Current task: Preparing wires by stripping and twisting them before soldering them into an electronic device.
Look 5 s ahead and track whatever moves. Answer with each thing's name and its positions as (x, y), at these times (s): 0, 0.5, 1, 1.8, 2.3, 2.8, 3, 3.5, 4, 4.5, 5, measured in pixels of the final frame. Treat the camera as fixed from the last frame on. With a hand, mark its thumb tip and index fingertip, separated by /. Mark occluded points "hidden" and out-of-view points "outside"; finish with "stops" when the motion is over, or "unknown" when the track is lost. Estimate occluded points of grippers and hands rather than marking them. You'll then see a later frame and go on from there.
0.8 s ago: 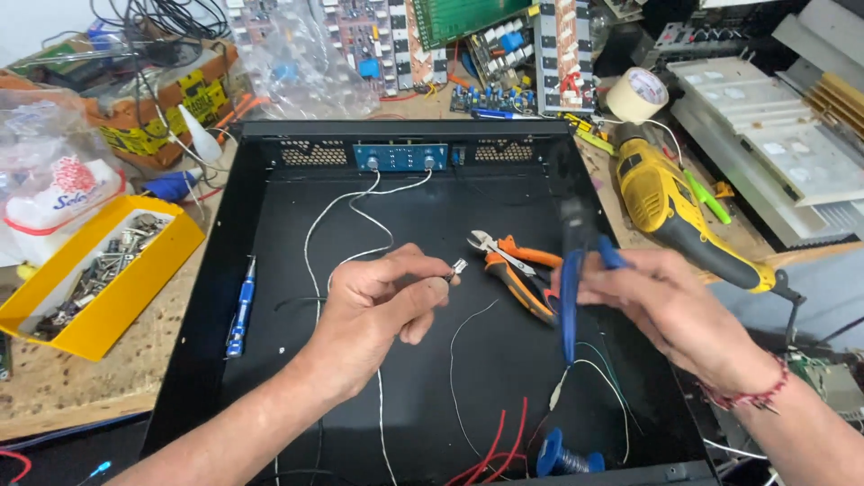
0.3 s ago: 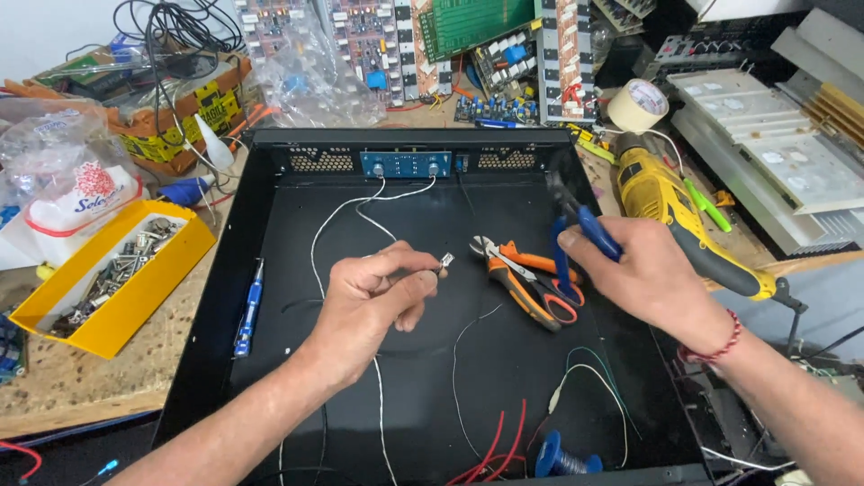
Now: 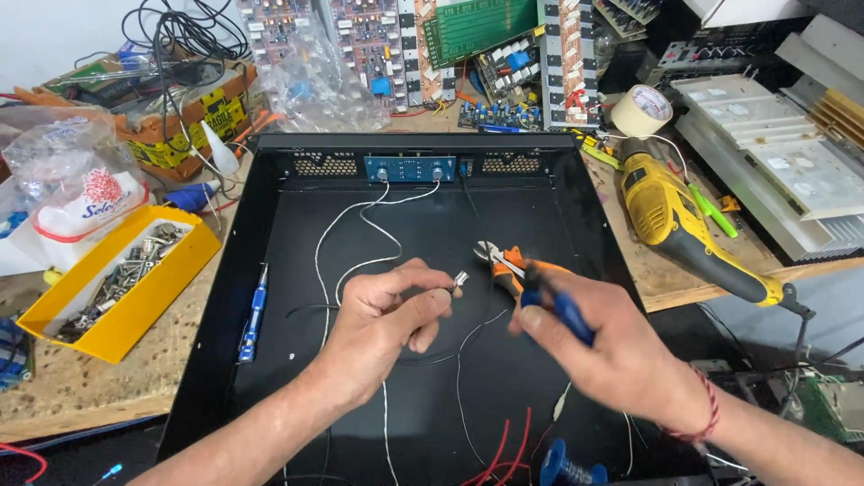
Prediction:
blue-handled pliers: (543, 294) (503, 307) (502, 308) (500, 310) (502, 312) (499, 316) (501, 320) (502, 321) (499, 322) stops
black wire with metal terminal: (456, 282) (463, 293) (466, 296) (470, 299) (471, 303) (471, 309) (474, 310) (476, 308) (475, 309) (476, 299) (473, 299)
left hand: (444, 297)/(457, 290) (447, 309)/(463, 300) (451, 313)/(464, 304) (456, 315)/(468, 311) (455, 316)/(470, 311) (458, 323)/(467, 326) (459, 325)/(469, 332) (460, 320)/(473, 320) (460, 322)/(471, 322) (461, 313)/(473, 310) (457, 312)/(467, 309)
right hand: (524, 313)/(539, 334) (492, 323)/(537, 313) (490, 328)/(530, 314) (488, 332)/(534, 321) (486, 337)/(533, 317) (486, 334)/(537, 323) (485, 334)/(537, 327) (489, 344)/(534, 327) (489, 339)/(537, 332) (492, 353)/(516, 324) (482, 349)/(522, 338)

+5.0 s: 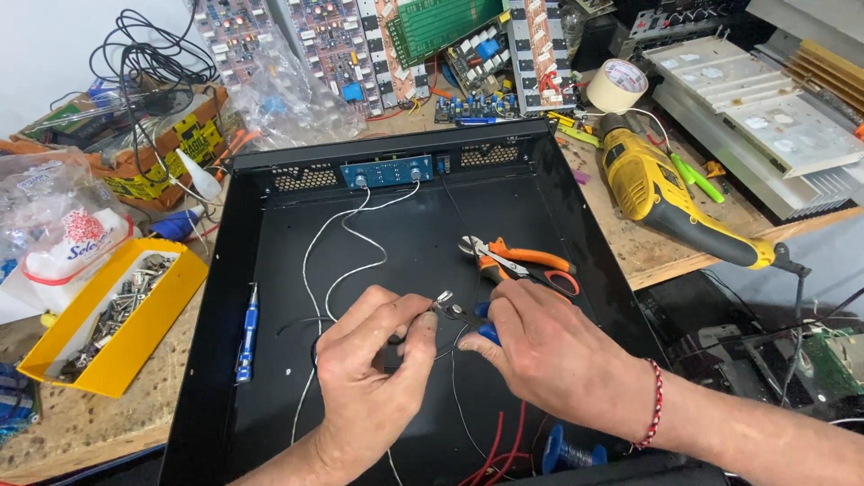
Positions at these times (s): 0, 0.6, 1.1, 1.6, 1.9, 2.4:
left hand: (426, 315)/(435, 311) (421, 317)/(440, 315) (432, 322)/(443, 321) (437, 323)/(448, 320) stops
right hand: (462, 347)/(501, 331) (463, 354)/(507, 343) (465, 358)/(515, 345) (468, 352)/(511, 328) (471, 349)/(520, 339) (473, 353)/(516, 336)

